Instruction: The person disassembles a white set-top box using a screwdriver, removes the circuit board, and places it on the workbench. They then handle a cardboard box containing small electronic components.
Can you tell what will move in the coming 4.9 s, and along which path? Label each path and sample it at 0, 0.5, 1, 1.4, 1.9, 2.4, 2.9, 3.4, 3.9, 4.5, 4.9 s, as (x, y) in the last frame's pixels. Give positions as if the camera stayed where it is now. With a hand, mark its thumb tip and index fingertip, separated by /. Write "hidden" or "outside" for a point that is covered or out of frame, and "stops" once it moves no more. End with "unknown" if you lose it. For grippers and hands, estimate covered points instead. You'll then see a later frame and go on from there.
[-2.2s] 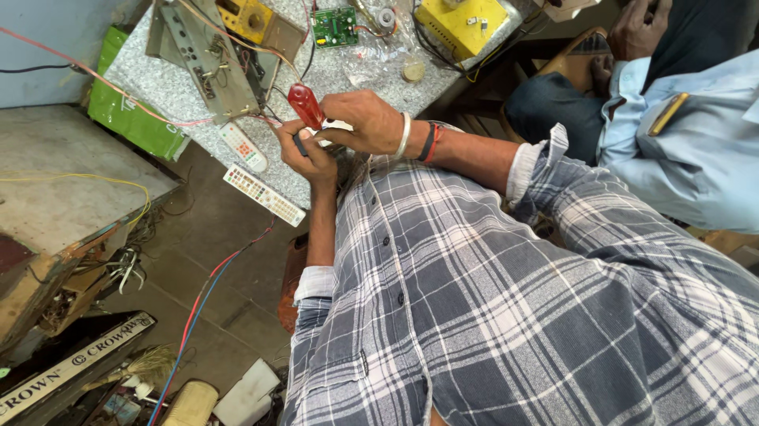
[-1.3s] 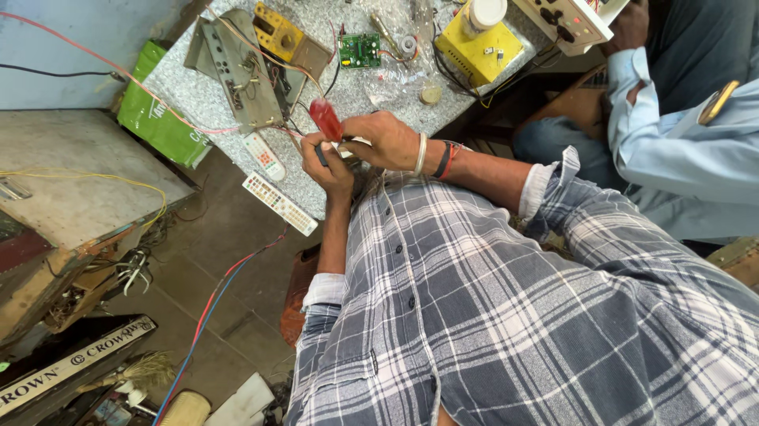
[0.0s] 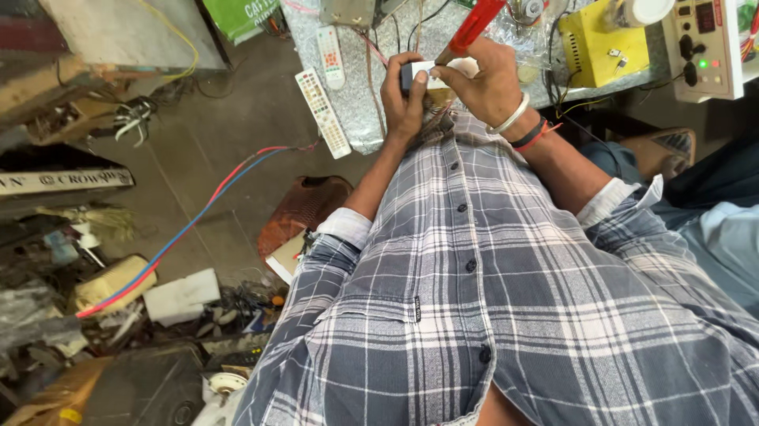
red-handled screwdriver: (471, 30) (468, 35) (475, 32) (466, 42) (454, 20) (473, 18) (447, 23) stops
white set-top box: (436, 76) (432, 73) (433, 73) (431, 73) (437, 81) (436, 85) (432, 80) (424, 72) (412, 89) (431, 60) (422, 50)
left hand: (421, 72)/(417, 62) (417, 67)/(417, 62) (420, 67)/(420, 63) (418, 67)/(420, 63) (415, 73)/(415, 68) (394, 80)/(396, 72) (399, 77)/(402, 72) (402, 69)/(406, 64) (378, 80)/(389, 76) (441, 119)/(434, 91) (364, 71)/(364, 52)
right hand: (436, 72)/(443, 61) (440, 73)/(435, 60) (443, 71)/(439, 63) (440, 75)/(435, 66) (430, 68)/(441, 48) (477, 50)/(482, 44) (425, 113)/(419, 63) (433, 93)/(413, 79) (437, 124)/(442, 52) (467, 69)/(456, 60) (464, 83)/(460, 30)

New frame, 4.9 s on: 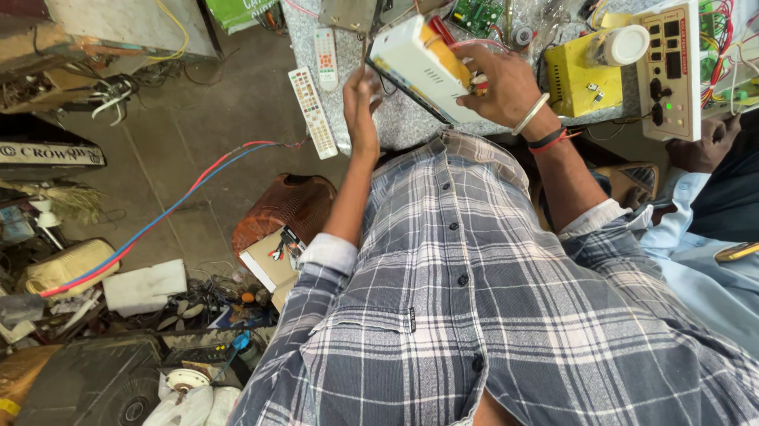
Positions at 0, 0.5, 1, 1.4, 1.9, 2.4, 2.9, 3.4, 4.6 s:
white set-top box: (423, 71) (419, 110) (416, 129) (413, 136) (412, 136) (420, 130) (420, 130) (452, 129) (402, 137)
left hand: (363, 82)/(364, 63) (391, 82)/(395, 87) (389, 111)/(400, 112) (369, 99)/(371, 97) (388, 93)/(380, 87) (393, 95)/(395, 96) (425, 87)/(428, 92) (456, 141)/(455, 120) (461, 142)/(471, 115)
right hand: (458, 103)/(458, 54) (454, 123)/(441, 95) (446, 136)/(442, 116) (449, 148)/(438, 127) (444, 144)/(436, 123) (428, 120)/(422, 106) (426, 95)/(430, 82) (490, 110)/(489, 106) (478, 135)/(482, 126)

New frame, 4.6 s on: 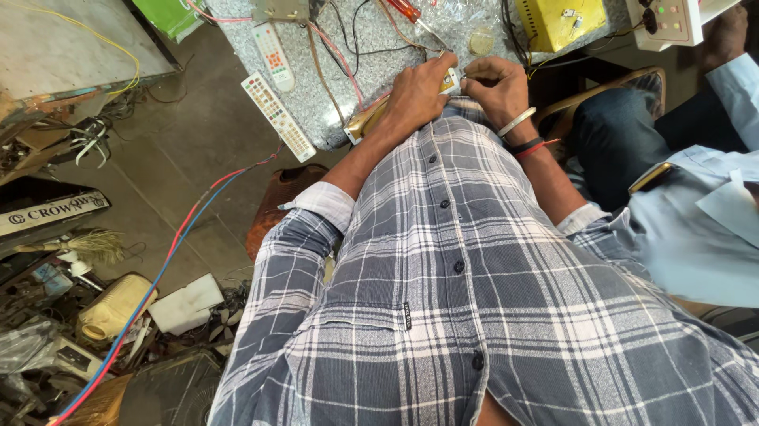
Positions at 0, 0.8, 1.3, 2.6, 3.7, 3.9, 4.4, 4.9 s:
red-handled screwdriver: (407, 11) (407, 11) (407, 11) (394, 7) (452, 25) (429, 36) (430, 32) (420, 42)
white set-top box: (379, 112) (370, 117) (359, 124) (406, 77) (405, 71) stops
left hand: (447, 96)/(451, 63) (448, 96)/(448, 66) (436, 94)/(437, 64) (416, 83)/(409, 50) (416, 78)/(409, 46) stops
right hand: (464, 84)/(466, 72) (459, 76)/(457, 69) (443, 79)/(447, 73) (409, 16)/(417, 3) (428, 45)/(432, 29) (420, 49)/(420, 38) (422, 48)/(422, 35) (414, 50)/(421, 39)

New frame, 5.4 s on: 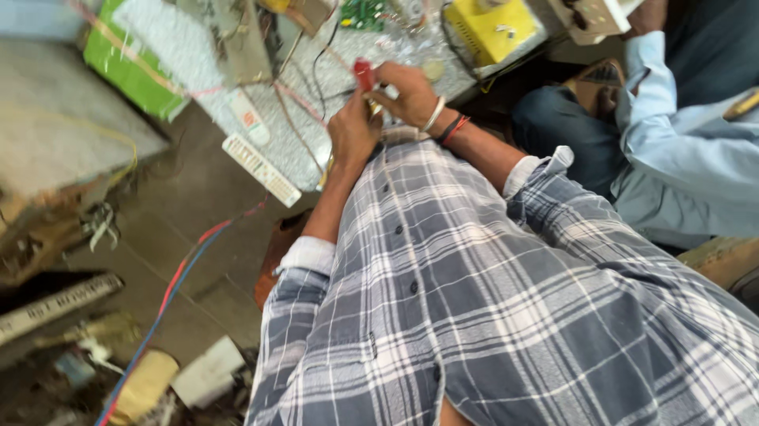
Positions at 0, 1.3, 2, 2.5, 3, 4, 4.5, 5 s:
red-handled screwdriver: (364, 77) (360, 98) (357, 95) (388, 141) (392, 43) (383, 71) (388, 72) (389, 78)
white set-top box: (372, 114) (362, 118) (360, 113) (368, 114) (375, 101) (342, 158) stops
left hand: (379, 115)/(369, 91) (370, 119)/(360, 95) (368, 116)/(357, 94) (373, 111)/(363, 83) (386, 106)/(370, 79) (391, 103)/(374, 79) (392, 103)/(376, 77) (395, 103)/(380, 79)
right hand: (370, 95)/(370, 81) (363, 103)/(362, 92) (367, 102)/(361, 94) (378, 123)/(364, 107) (389, 75)/(384, 64) (380, 87)/(383, 76) (382, 89)/(379, 78) (386, 89)/(385, 81)

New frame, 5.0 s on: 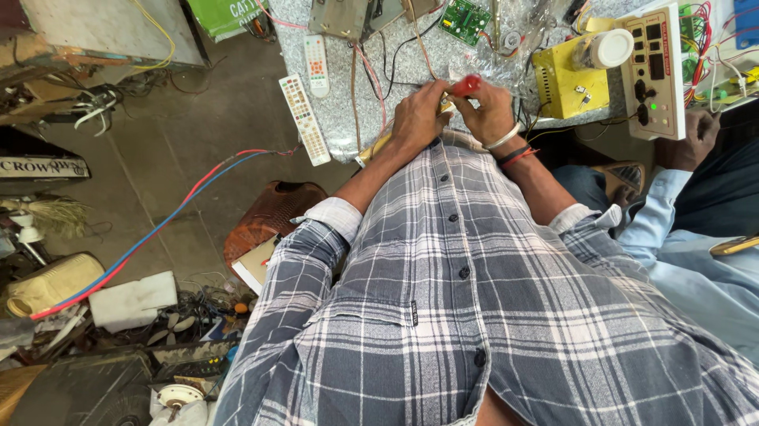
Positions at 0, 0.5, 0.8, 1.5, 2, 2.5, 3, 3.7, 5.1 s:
red-handled screwdriver: (465, 86) (481, 90) (499, 79) (451, 41) stops
white set-top box: (382, 141) (382, 141) (387, 140) (419, 116) (411, 125) (409, 130) (410, 127) (415, 115) (403, 85)
left hand: (451, 115)/(448, 87) (454, 113)/(450, 84) (456, 108)/(451, 76) (396, 110)/(388, 87) (354, 72)/(349, 49) (376, 80)/(373, 71) (361, 69)/(358, 66) (382, 61)/(389, 61) (421, 104)/(393, 53)
right hand: (450, 98)/(453, 90) (451, 95)/(461, 90) (457, 78)/(479, 77) (484, 56)/(480, 34) (454, 115)/(444, 88) (452, 126)/(447, 97) (446, 121)/(445, 88) (395, 65)/(396, 54) (423, 72)/(425, 63)

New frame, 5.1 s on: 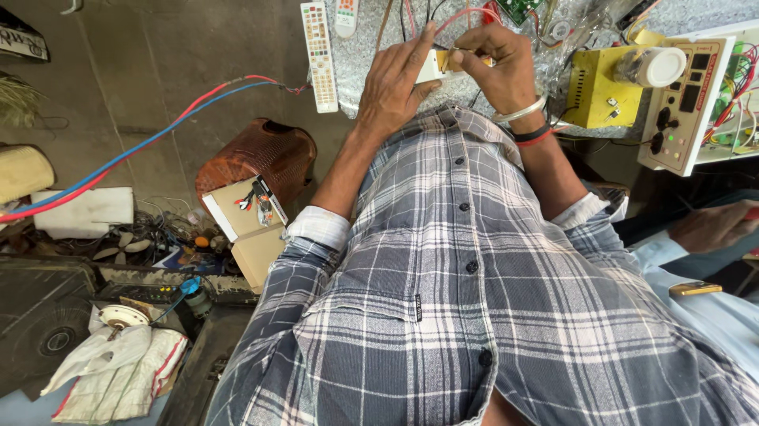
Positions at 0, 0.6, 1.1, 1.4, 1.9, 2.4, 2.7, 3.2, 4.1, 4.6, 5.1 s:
white set-top box: (434, 65) (433, 66) (419, 81) (424, 76) (433, 77) (417, 65) (412, 62) (423, 65) (432, 63) (435, 53) (438, 47)
left hand: (443, 87)/(432, 27) (448, 87)/(427, 36) (438, 100)/(416, 64) (435, 101)/(413, 65) (436, 99)/(416, 64) (407, 83)/(390, 25) (402, 74)/(385, 25) (405, 75)/(389, 37) (423, 76)/(399, 45) (426, 68)/(402, 32) (430, 65)/(408, 26)
right hand: (455, 55)/(459, 47) (441, 62)/(443, 49) (424, 75)/(425, 66) (438, 71)/(439, 62) (462, 73)/(461, 66) (441, 72)/(447, 63) (436, 66)/(444, 57) (455, 60)/(460, 53) (449, 73)/(454, 63) (453, 64)/(457, 56) (455, 58)/(460, 51)

